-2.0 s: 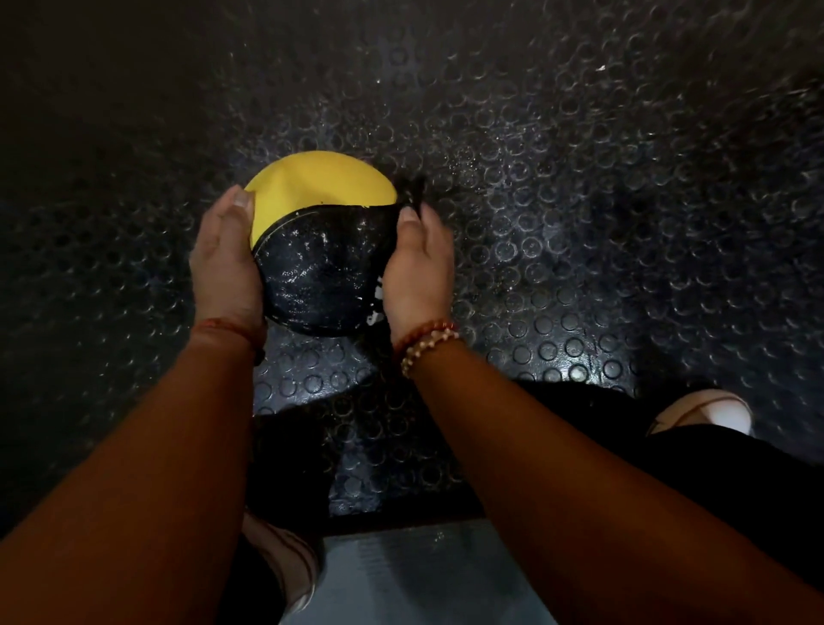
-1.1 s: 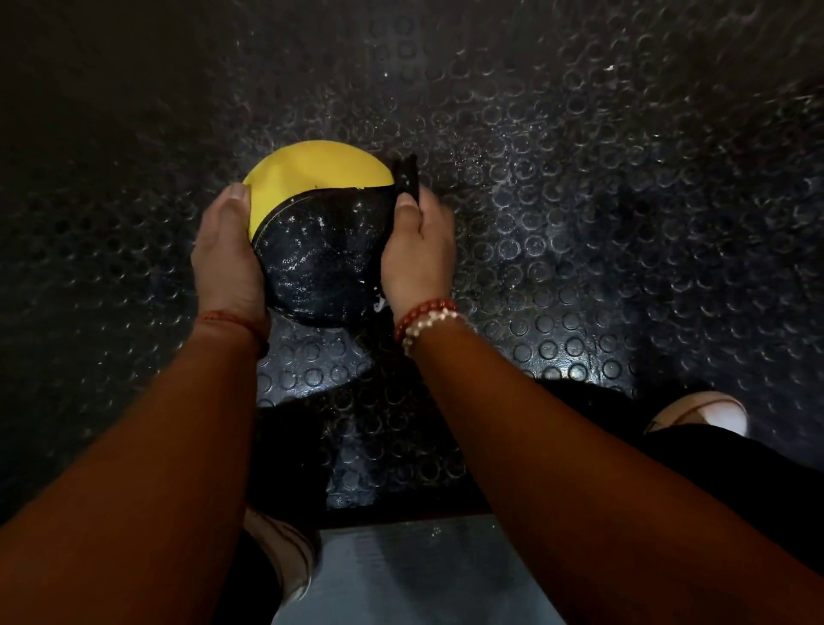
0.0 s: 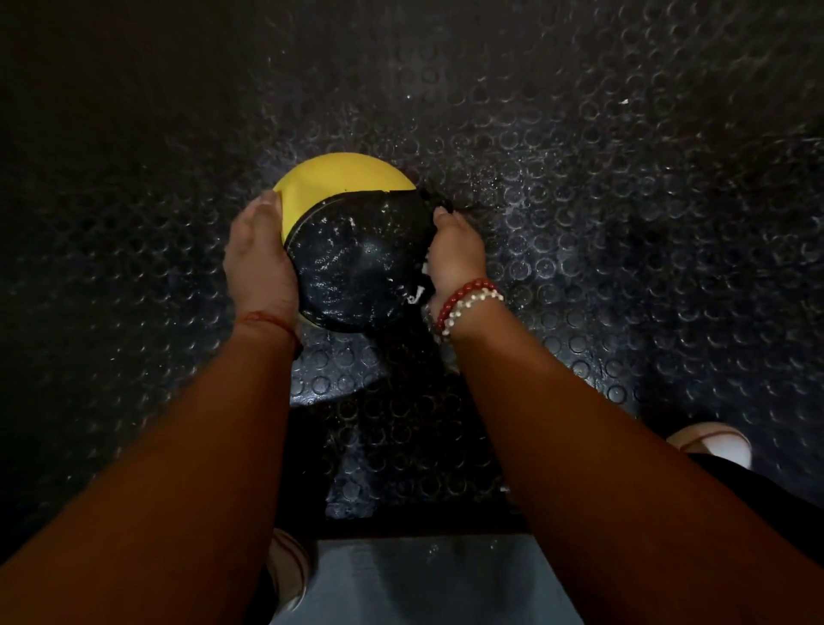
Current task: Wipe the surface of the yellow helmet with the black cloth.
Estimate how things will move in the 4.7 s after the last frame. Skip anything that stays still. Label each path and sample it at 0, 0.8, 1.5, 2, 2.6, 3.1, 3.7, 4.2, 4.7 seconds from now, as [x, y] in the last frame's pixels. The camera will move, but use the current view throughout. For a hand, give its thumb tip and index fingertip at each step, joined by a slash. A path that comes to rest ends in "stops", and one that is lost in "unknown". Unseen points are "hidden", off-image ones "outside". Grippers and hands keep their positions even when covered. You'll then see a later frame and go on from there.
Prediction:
black cloth: [435, 213] [439, 220] [441, 197] [426, 203] [443, 230] [441, 191] [436, 186] [448, 238] [441, 255]
left hand: [272, 194]/[283, 199] [287, 190]/[283, 191] [293, 186]/[289, 188] [290, 188]/[285, 189] [291, 183]/[286, 186] [294, 182]/[288, 188] [297, 181]/[289, 184] [289, 182]/[284, 185] [290, 184]/[284, 188]
right hand: [437, 215]/[434, 212] [443, 215]/[438, 221] [443, 199]/[447, 198] [418, 217]/[432, 194] [429, 236]/[452, 223] [443, 195]/[440, 191] [434, 190]/[431, 184] [438, 244]/[457, 245] [451, 240]/[442, 246]

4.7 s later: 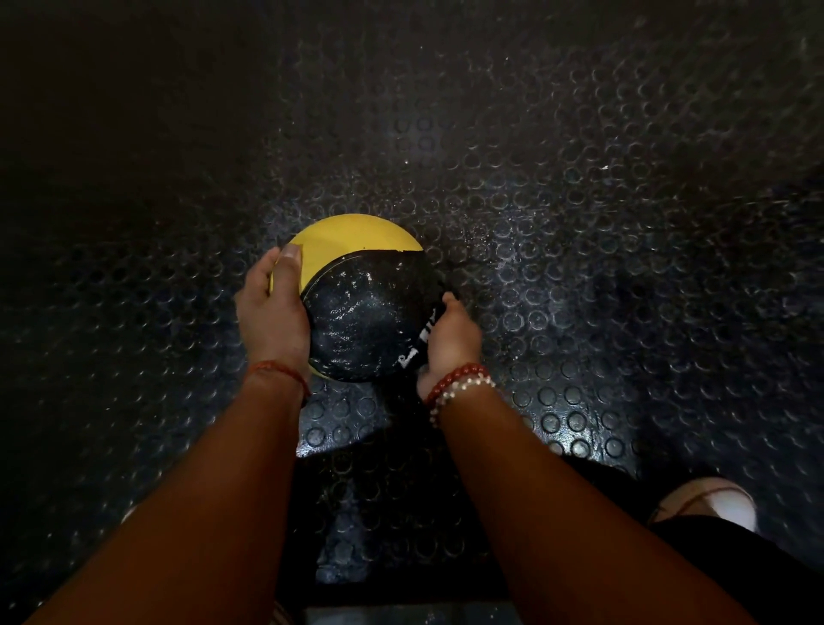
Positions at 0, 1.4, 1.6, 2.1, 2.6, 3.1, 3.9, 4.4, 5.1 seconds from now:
yellow and black ball (helmet): [359, 296] [363, 294] [362, 292] [369, 290] [376, 286] [386, 286] [390, 286] [400, 285] [402, 287]
black cloth: [436, 309] [429, 236] [446, 258] [421, 226] [412, 230] [453, 244] [454, 244] [457, 221] [459, 223]
left hand: [293, 247]/[288, 247] [310, 242]/[306, 244] [312, 239]/[305, 244] [327, 229]/[309, 236] [348, 223]/[322, 227] [346, 224]/[323, 220] [358, 221]/[337, 220] [367, 221]/[340, 219] [370, 225]/[342, 223]
right hand: [446, 296]/[437, 300] [435, 234]/[421, 241] [441, 264]/[449, 256] [430, 230]/[421, 222] [403, 263]/[415, 225] [442, 260]/[452, 238] [444, 262]/[454, 239] [463, 219]/[446, 226] [466, 229]/[445, 236]

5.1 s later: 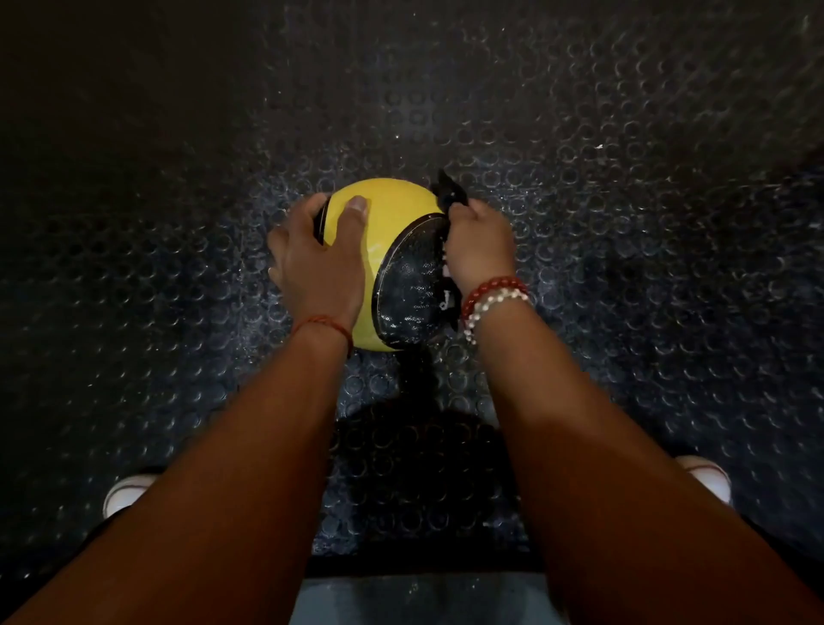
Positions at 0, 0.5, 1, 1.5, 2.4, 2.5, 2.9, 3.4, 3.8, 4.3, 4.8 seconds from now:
yellow and black ball (helmet): [389, 263] [384, 263] [386, 263] [390, 265] [386, 263] [386, 263] [383, 264] [381, 264] [378, 266] [371, 265] [371, 264]
black cloth: [448, 198] [402, 196] [425, 200] [460, 218] [466, 222] [458, 221] [432, 201] [450, 223] [458, 238] [453, 240] [457, 271]
left hand: [356, 197]/[328, 196] [360, 196]/[330, 193] [359, 194]/[328, 192] [358, 201]/[332, 196] [349, 195]/[322, 194] [348, 193]/[322, 194] [344, 200]/[321, 195] [343, 198]/[319, 197] [334, 209]/[318, 203] [327, 207]/[313, 209] [325, 203]/[315, 208]
right hand: [455, 204]/[433, 212] [411, 213]/[416, 183] [423, 221]/[431, 190] [467, 219]/[446, 226] [469, 224]/[462, 228] [447, 231]/[459, 217] [438, 214]/[439, 191] [431, 235]/[453, 216] [471, 241]/[453, 238] [446, 253]/[459, 239] [464, 272]/[455, 276]

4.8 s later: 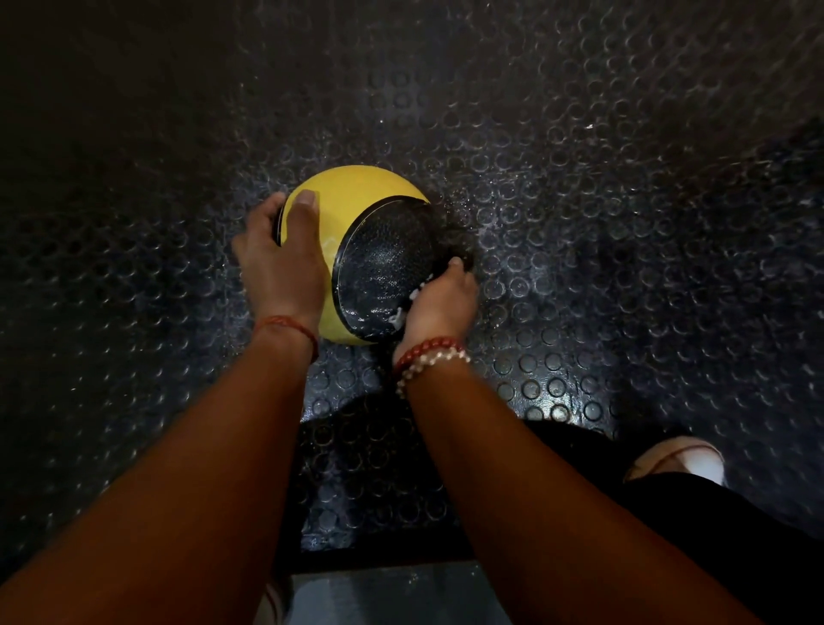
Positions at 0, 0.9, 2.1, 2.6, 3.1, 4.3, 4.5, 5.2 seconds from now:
black cloth: [447, 259] [448, 230] [434, 241] [438, 229] [431, 243] [443, 260] [435, 215] [422, 203]
left hand: [306, 192]/[297, 198] [303, 194]/[291, 194] [289, 198]/[288, 198] [277, 199]/[288, 205] [280, 160]/[304, 205] [279, 191]/[288, 188] [279, 194]/[287, 193] [291, 185]/[300, 187]
right hand: [454, 260]/[445, 264] [440, 238]/[449, 230] [438, 225]/[427, 231] [431, 237]/[440, 228] [439, 224]/[429, 234] [431, 262]/[440, 267] [433, 225]/[427, 221] [424, 220]/[432, 195]

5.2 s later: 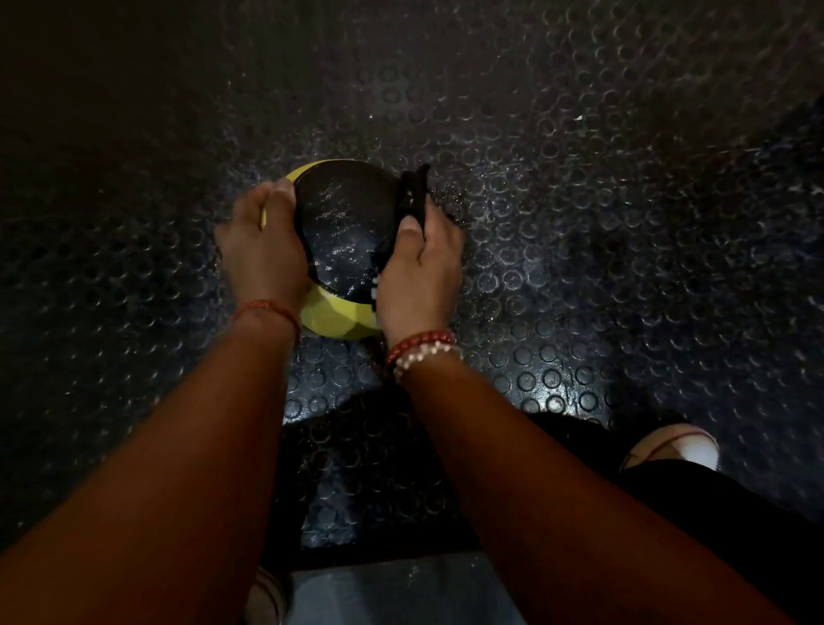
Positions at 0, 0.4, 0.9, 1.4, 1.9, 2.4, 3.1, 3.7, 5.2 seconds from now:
yellow and black ball (helmet): [344, 249] [354, 244] [357, 244] [353, 246] [359, 245] [367, 247] [358, 238] [369, 234] [359, 235]
black cloth: [412, 197] [442, 243] [424, 188] [421, 212] [446, 218] [436, 190] [429, 182] [445, 190] [438, 184]
left hand: [280, 181]/[290, 184] [289, 174]/[286, 176] [295, 179]/[293, 179] [295, 175]/[295, 183] [298, 176]/[291, 176] [308, 177]/[286, 175] [301, 161]/[292, 163] [319, 154]/[311, 153] [296, 166]/[306, 169]
right hand: [414, 214]/[422, 189] [439, 250]/[440, 251] [429, 204]/[425, 189] [407, 239]/[427, 203] [438, 231]/[441, 219] [442, 200]/[427, 195] [437, 190]/[424, 187] [447, 204]/[440, 192] [441, 191]/[421, 190]

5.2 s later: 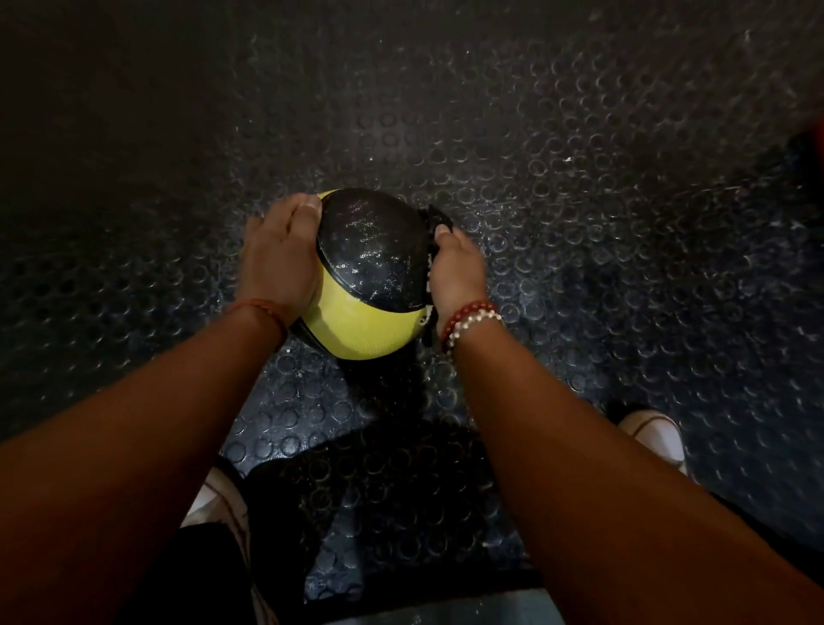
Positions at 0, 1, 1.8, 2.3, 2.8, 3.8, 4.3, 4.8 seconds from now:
yellow and black ball (helmet): [360, 273] [362, 266] [356, 275] [362, 275] [363, 270] [368, 260] [381, 270] [364, 294]
black cloth: [436, 224] [439, 227] [436, 234] [432, 220] [440, 254] [416, 186] [432, 232] [448, 281]
left hand: [301, 210]/[310, 211] [325, 200]/[327, 190] [345, 195]/[352, 191] [300, 172]/[293, 188] [310, 212]/[305, 193] [331, 189]/[344, 177] [308, 219]/[328, 248] [331, 220]/[344, 226]
right hand: [439, 231]/[420, 230] [436, 242]/[437, 229] [431, 247]/[435, 228] [438, 218]/[424, 225] [421, 272]/[444, 253] [425, 184]/[417, 210] unknown

